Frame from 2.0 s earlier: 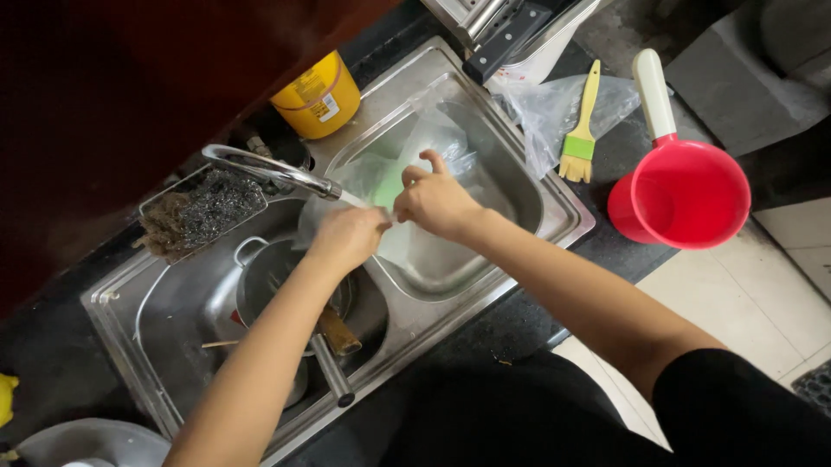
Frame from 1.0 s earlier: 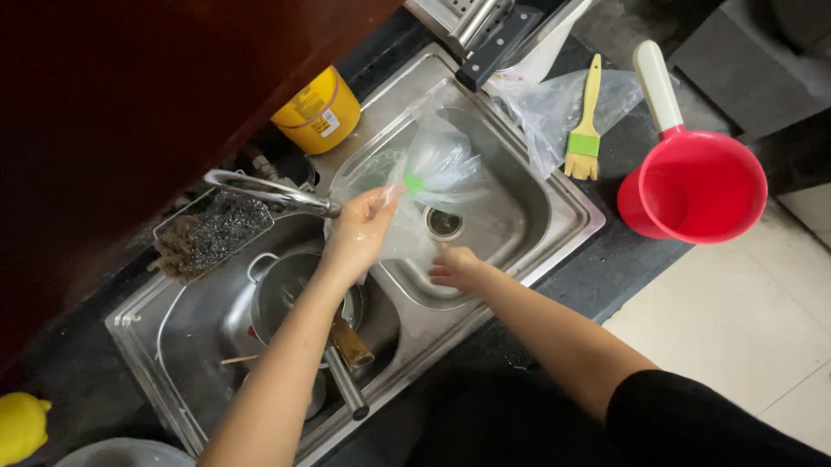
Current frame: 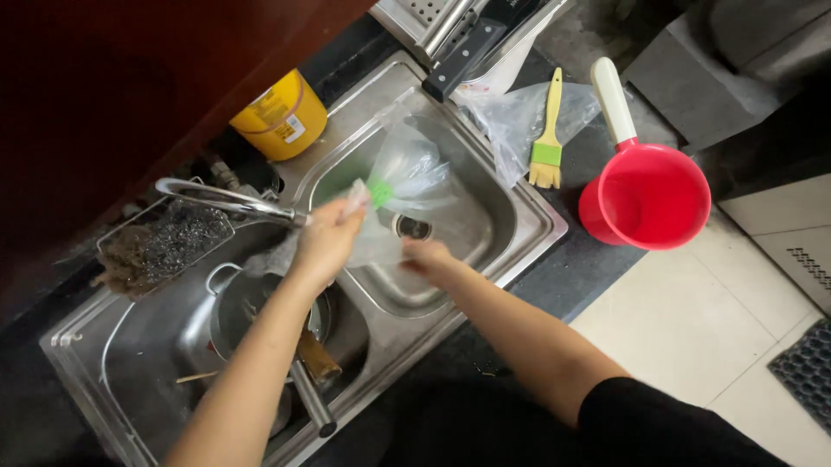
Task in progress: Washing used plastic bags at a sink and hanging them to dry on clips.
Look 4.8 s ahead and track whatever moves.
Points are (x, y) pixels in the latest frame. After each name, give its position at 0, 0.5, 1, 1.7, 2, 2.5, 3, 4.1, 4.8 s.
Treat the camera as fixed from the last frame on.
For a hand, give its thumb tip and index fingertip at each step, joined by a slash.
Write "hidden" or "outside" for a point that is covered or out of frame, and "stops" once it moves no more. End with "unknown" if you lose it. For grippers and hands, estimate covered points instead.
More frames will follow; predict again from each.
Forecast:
clear plastic piping bag: (357, 240) (377, 232) (382, 221) (357, 235) (359, 266) (338, 246) (343, 248) (334, 258) (378, 196)
left hand: (360, 213)/(364, 207) (345, 220)/(349, 204) (347, 263)/(349, 256) (337, 252)/(367, 239) (334, 291)/(351, 280) (338, 278)/(352, 266) (336, 279)/(346, 275) (258, 292)/(250, 282) (343, 304)/(365, 303)
right hand: (397, 245)/(396, 251) (424, 201)/(418, 214) (403, 153)/(393, 164) (390, 217)/(388, 212) (317, 249)/(309, 253) (286, 192)/(272, 186) (262, 200)/(246, 195) (420, 220)/(420, 228) (397, 208)/(394, 201)

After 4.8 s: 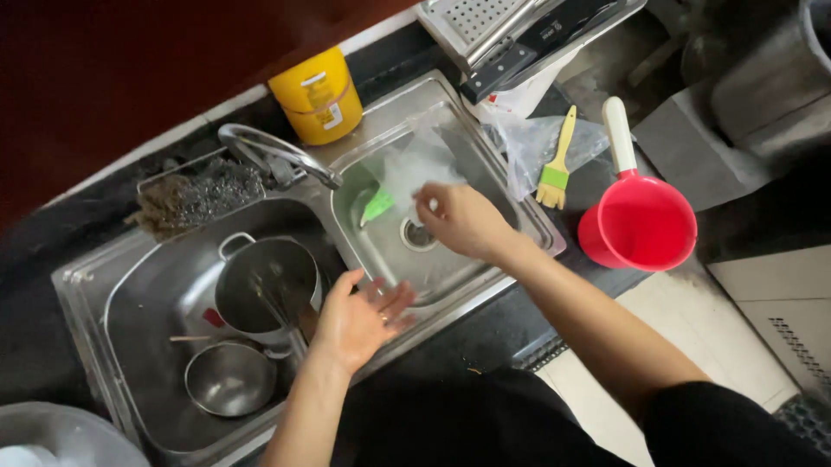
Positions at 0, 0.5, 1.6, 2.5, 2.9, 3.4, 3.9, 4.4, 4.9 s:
clear plastic piping bag: (413, 175) (419, 276) (421, 278) (421, 247) (476, 173) (509, 148) (500, 180) (508, 164) (535, 148)
yellow and green pastry brush: (558, 163) (558, 163) (568, 165) (569, 241) (668, 302) (684, 288) outside (465, 16) (465, 16)
left hand: (357, 275)/(376, 281) (366, 261)/(421, 284) (395, 268)/(412, 257) (375, 279)/(378, 258) (461, 205)/(460, 201) (518, 157)/(526, 158) (494, 262)/(461, 240) (489, 247)/(476, 220) (517, 250)/(514, 220)
right hand: (428, 188)/(425, 183) (451, 328)/(451, 337) (537, 210)/(545, 194) (580, 224)/(585, 223) (699, 276)/(690, 273) (723, 265)/(713, 249) (560, 1)/outside (539, 152)/(555, 122) (545, 181)/(558, 162)

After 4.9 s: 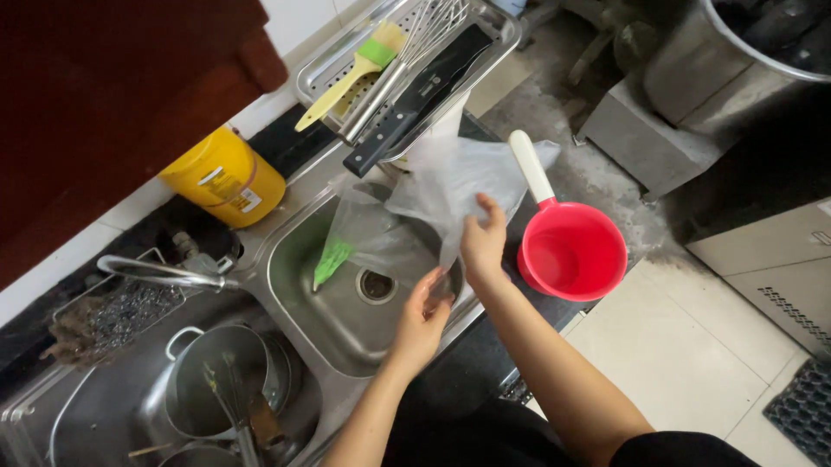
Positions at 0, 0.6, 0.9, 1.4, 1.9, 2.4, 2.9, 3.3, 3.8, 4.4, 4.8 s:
piping bag with green residue: (348, 231) (348, 231) (339, 236) (250, 317) (302, 333) (313, 309) (316, 306) (316, 297) (299, 306) (274, 281) (269, 272)
metal faucet handle: hidden hidden hidden hidden hidden (243, 248) (225, 255) stops
left hand: (447, 302)/(440, 270) (346, 357)/(347, 344) (320, 393)/(322, 378) (256, 330)/(255, 328) (289, 356)/(280, 333) (318, 327)/(296, 303) (312, 328)/(297, 300) (314, 322)/(292, 295) (276, 325)/(270, 292) (270, 301)/(269, 279) (261, 302)/(254, 270)
right hand: (468, 222)/(478, 199) (343, 297)/(337, 270) (344, 227)/(345, 204) (325, 334)/(307, 338) (380, 309)/(375, 316) (244, 254)/(243, 244) (228, 268)/(221, 250) (341, 270)/(362, 227) (330, 262)/(328, 276) (322, 245)/(331, 263) (319, 241)/(325, 256)

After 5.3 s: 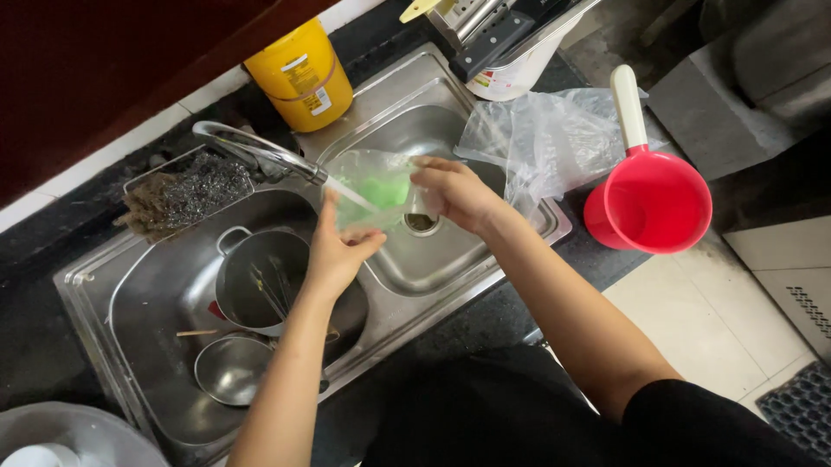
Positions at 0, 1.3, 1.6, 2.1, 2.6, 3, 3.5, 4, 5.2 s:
piping bag with green residue: (373, 188) (379, 199) (388, 197) (385, 200) (400, 204) (396, 205) (428, 211) (428, 211) (404, 238)
small metal piping nozzle: hidden hidden hidden hidden hidden (448, 206) (403, 193) (371, 203) (371, 205)
left hand: (381, 238)/(335, 189) (378, 210)/(368, 214) (387, 208)/(373, 210) (384, 208)/(373, 215) (386, 191)/(387, 202) (376, 190)/(377, 198) (397, 211)/(386, 186) (378, 207)/(369, 199) (387, 201)/(374, 200)
right hand: (415, 175)/(406, 166) (376, 227)/(379, 206) (388, 224)/(388, 216) (383, 229)/(388, 218) (425, 238)/(409, 240) (442, 200)/(433, 198) (404, 199)/(406, 177) (370, 210)/(377, 194) (421, 261)/(423, 256)

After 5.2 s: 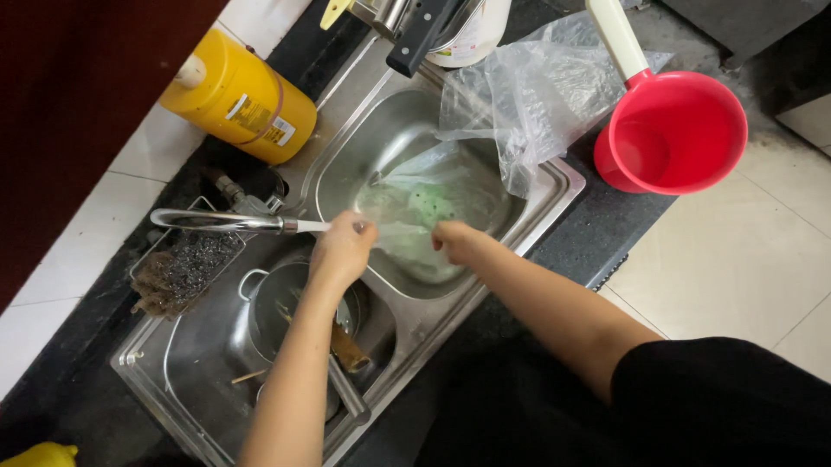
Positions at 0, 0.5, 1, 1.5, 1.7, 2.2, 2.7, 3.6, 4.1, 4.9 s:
piping bag with green residue: (413, 236) (390, 225) (377, 189) (368, 164) (404, 184) (383, 197) (385, 197) (400, 209) (390, 214) (369, 189)
left hand: (374, 220)/(362, 219) (323, 217)/(318, 221) (347, 189)/(360, 193) (338, 187)/(344, 179) (362, 201)/(366, 193) (383, 212)/(398, 214) (368, 218)/(390, 222) (376, 208)/(377, 212) (373, 207)/(368, 218) (353, 216)/(381, 201)
right hand: (440, 248)/(442, 242) (440, 196)/(439, 209) (377, 203)/(381, 195) (377, 180)/(395, 169) (403, 177)/(455, 156) (399, 221)/(416, 187) (376, 192)/(390, 200) (418, 220)/(418, 226) (400, 210)/(401, 216) (354, 196)/(382, 179)

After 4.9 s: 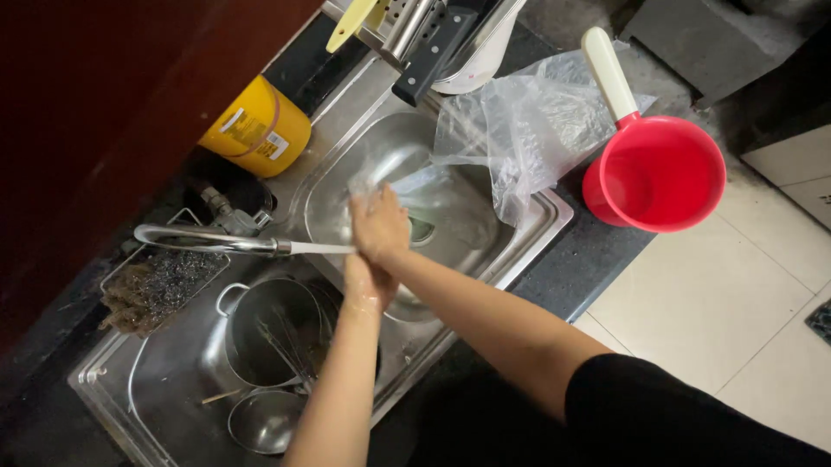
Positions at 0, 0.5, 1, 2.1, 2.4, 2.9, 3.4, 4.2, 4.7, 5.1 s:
piping bag with green residue: (367, 201) (368, 222) (372, 223) (381, 229) (362, 207) (349, 206) (364, 219) (410, 249) stops
left hand: (351, 227)/(378, 214) (344, 223)/(376, 222) (357, 224)/(385, 223) (341, 267)/(337, 242) (372, 258)/(357, 230) (377, 238)/(360, 232) (365, 207)/(361, 205) (349, 244)/(363, 241) (364, 275)/(349, 246) (377, 263)/(357, 235)
right hand: (353, 208)/(381, 192) (348, 228)/(371, 214) (362, 231)/(378, 212) (431, 227)/(419, 194) (390, 234)/(371, 209) (430, 220)/(425, 211) (415, 262)/(417, 230) (348, 268)/(349, 241) (345, 265)/(349, 243) (356, 263)/(351, 241)

